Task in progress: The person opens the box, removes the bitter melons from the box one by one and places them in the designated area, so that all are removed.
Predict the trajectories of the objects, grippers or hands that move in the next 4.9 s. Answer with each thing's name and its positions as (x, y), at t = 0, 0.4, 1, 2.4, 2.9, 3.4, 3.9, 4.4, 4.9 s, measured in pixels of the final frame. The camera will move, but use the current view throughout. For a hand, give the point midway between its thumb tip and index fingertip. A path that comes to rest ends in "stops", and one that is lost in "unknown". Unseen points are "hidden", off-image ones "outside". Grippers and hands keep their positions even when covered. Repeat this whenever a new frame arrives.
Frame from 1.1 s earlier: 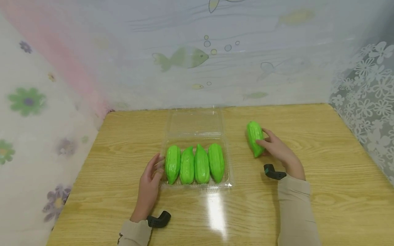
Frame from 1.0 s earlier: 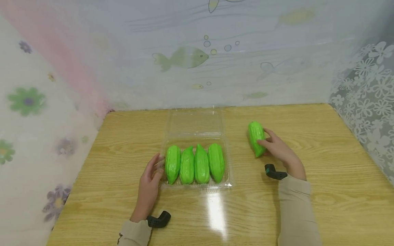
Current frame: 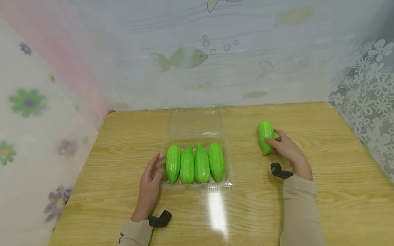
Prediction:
green toy bitter melon: (267, 137) (274, 137) (283, 137) (287, 136) stops
right hand: (268, 133) (274, 133) (285, 133) (295, 132) (301, 128) (298, 122) (282, 119) (257, 121) (238, 130)

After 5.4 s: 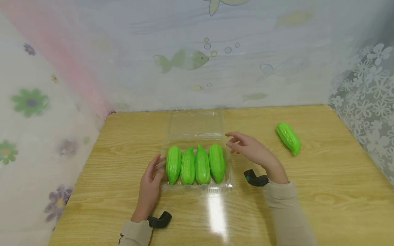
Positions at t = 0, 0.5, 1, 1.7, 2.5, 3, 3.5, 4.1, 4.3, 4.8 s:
green toy bitter melon: (217, 163) (217, 163) (217, 163) (217, 163) (216, 167) (216, 167) (217, 168) (215, 168) (214, 168) (212, 170)
right hand: (224, 139) (218, 144) (215, 150) (212, 155) (212, 153) (214, 147) (211, 149) (206, 155) (205, 155) (205, 159)

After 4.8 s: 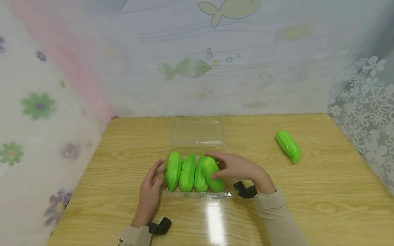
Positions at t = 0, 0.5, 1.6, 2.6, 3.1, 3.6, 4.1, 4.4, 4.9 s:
green toy bitter melon: (212, 174) (215, 169) (232, 149) (248, 144) (251, 143) (257, 141) (262, 135) (268, 133) (287, 133)
right hand: (206, 164) (207, 158) (227, 134) (248, 128) (250, 128) (258, 127) (265, 126) (270, 129) (290, 127)

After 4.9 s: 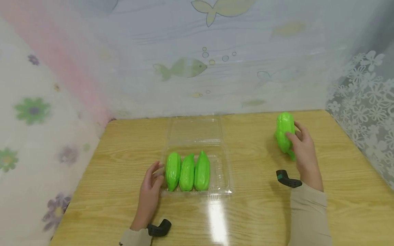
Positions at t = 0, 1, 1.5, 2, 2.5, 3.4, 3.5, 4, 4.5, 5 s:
green toy bitter melon: (286, 131) (306, 132) (309, 135) (307, 139) (305, 140) (302, 140) stops
right hand: (289, 125) (310, 132) (315, 135) (311, 141) stops

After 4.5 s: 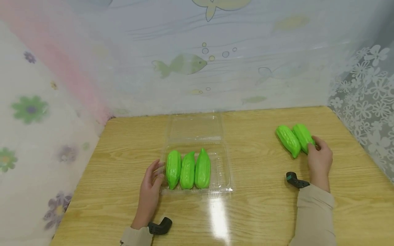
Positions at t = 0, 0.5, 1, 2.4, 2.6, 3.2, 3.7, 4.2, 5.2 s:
right hand: (310, 139) (311, 139) (318, 133) (240, 135) (236, 137) (221, 140) (207, 142) (199, 151) (191, 163)

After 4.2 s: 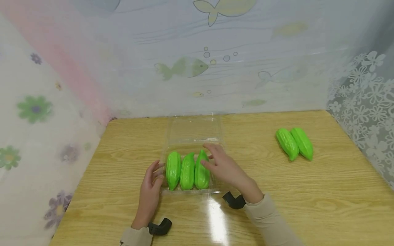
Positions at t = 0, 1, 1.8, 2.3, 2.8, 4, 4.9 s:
green toy bitter melon: (202, 171) (200, 169) (200, 169) (198, 163) (200, 162) (210, 154) (227, 143)
right hand: (200, 153) (192, 165) (194, 166) (197, 161) (197, 160) (206, 151) (225, 142)

